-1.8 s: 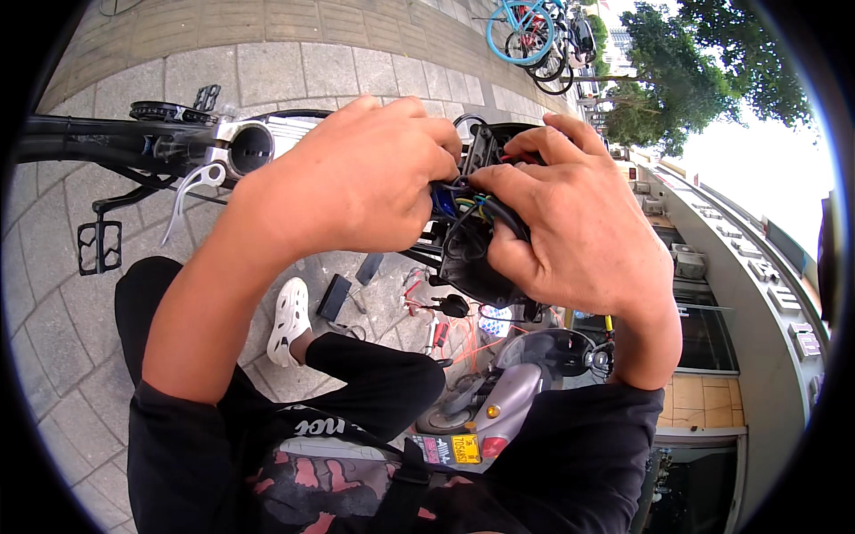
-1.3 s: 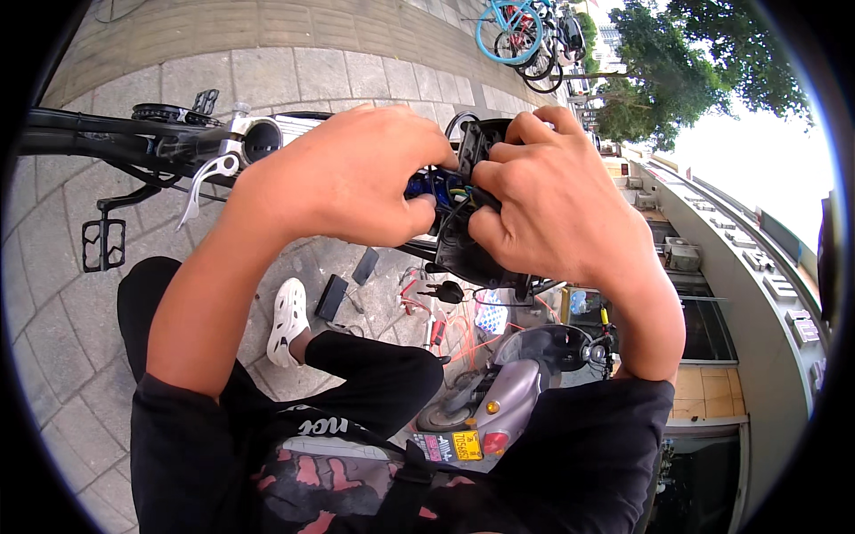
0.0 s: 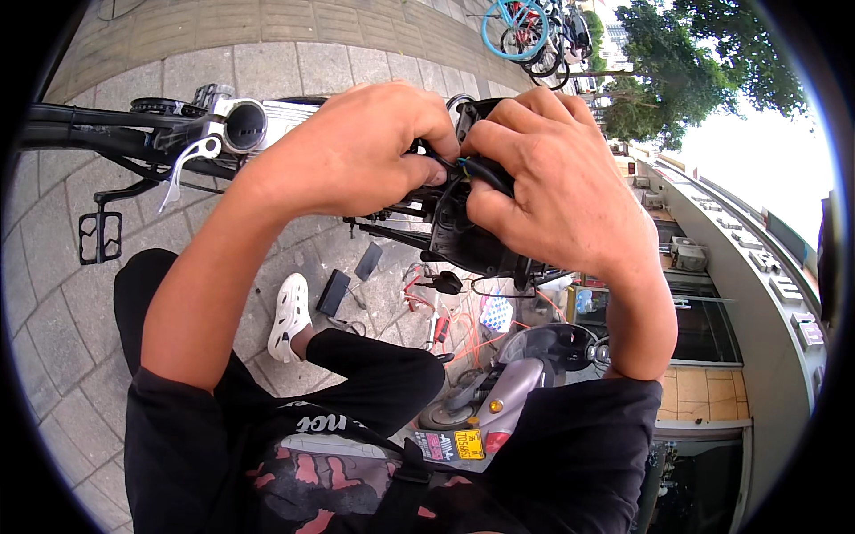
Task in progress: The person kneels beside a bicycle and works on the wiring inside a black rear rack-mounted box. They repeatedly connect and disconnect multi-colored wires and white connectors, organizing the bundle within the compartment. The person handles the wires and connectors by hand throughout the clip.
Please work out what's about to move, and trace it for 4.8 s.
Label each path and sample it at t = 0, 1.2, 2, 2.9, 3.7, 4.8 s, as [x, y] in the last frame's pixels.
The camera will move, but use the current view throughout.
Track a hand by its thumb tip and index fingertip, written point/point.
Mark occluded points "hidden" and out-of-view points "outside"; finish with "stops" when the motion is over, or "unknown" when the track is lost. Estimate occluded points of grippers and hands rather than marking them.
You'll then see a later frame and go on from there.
multi-colored wire bundle with white connectors: [457, 171] [476, 182] [485, 174] [496, 193] [492, 190] [478, 191]
left hand: [425, 173]/[428, 154] [444, 161]/[440, 146] [479, 225]/[491, 144] [471, 222]/[513, 156] [466, 235]/[473, 187] [469, 162]/[485, 153]
right hand: [485, 180]/[487, 152] [499, 151]/[494, 140] [507, 159]/[494, 117] [538, 144]/[539, 107] [521, 144]/[516, 122] [493, 222]/[511, 205]

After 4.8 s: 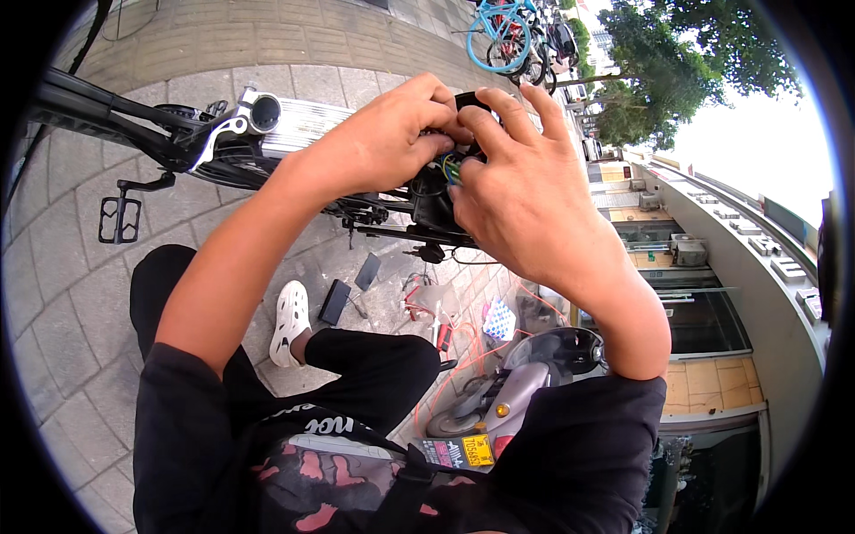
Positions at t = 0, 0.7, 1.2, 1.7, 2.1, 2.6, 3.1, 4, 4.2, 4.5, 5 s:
multi-colored wire bundle with white connectors: [452, 167] [464, 171] [468, 172] [463, 169] [448, 162] [455, 156] [462, 160] [439, 155] [441, 156] [444, 151] [445, 148]
left hand: [443, 145]/[457, 138] [431, 193]/[459, 147] [436, 198]/[460, 149] [429, 190]/[455, 145] [389, 181]/[447, 130] [436, 158]/[458, 140] [431, 148]/[464, 135] [408, 157]/[425, 138] [417, 146]/[425, 140] [426, 134]/[438, 128] [426, 142]/[432, 137]
right hand: [464, 187]/[479, 175] [488, 180]/[488, 141] [504, 176]/[518, 142] [453, 204]/[504, 174] [459, 208]/[504, 176] [425, 194]/[497, 134] [460, 185]/[488, 131] [457, 182]/[455, 150] [454, 184]/[457, 151] [443, 178]/[457, 154] [435, 167]/[468, 148]

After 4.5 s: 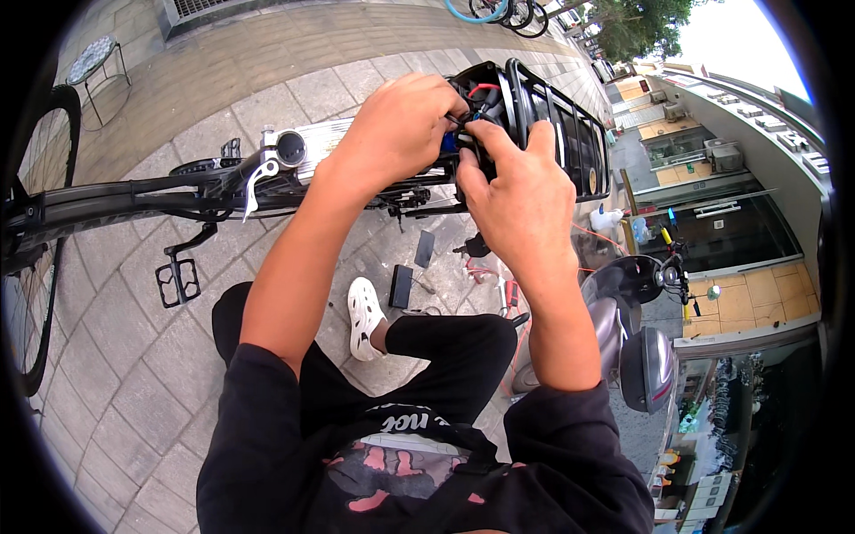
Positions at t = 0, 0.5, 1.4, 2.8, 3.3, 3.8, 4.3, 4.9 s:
multi-colored wire bundle with white connectors: [465, 131] [465, 127] [437, 129] [454, 131] [452, 136] [465, 139] [495, 141] [489, 141]
left hand: [443, 119]/[452, 109] [445, 126]/[449, 119] [426, 173]/[438, 102] [431, 155]/[426, 105] [431, 162]/[433, 128] [434, 166]/[438, 132] [428, 161]/[441, 137] [440, 146]/[438, 141]
right hand: [472, 158]/[478, 131] [461, 148]/[487, 123] [453, 144]/[456, 107] [472, 130]/[462, 113] [462, 141]/[469, 124] [475, 118]/[487, 117] [464, 113]/[482, 103] [510, 58]/[500, 35]

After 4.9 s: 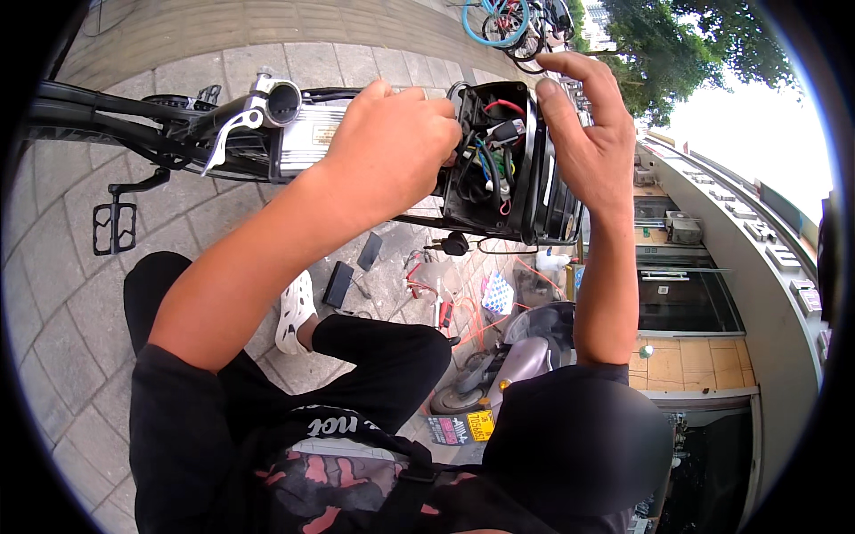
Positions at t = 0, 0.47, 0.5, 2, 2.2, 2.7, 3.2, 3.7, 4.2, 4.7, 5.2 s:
multi-colored wire bundle with white connectors: [489, 163] [493, 164] [492, 164] [487, 205] [478, 208] [468, 210] [475, 201] [481, 177] [483, 155] stops
left hand: [437, 153]/[435, 147] [437, 154]/[441, 146] [438, 153]/[441, 146] [434, 178]/[433, 172] [424, 186]/[426, 178] [418, 190]/[430, 157] [426, 175]/[432, 160] [429, 156]/[447, 148] [432, 141]/[435, 135] [444, 140]/[444, 131] [437, 135]/[439, 124]
right hand: [545, 88]/[543, 63] [549, 129]/[554, 100] [547, 128]/[555, 97] [555, 155]/[542, 151] [545, 147]/[531, 141] [539, 153]/[524, 142] [547, 150]/[528, 150] [536, 156]/[525, 136] [479, 152]/[503, 108] [505, 142]/[513, 129] [503, 140]/[521, 140]

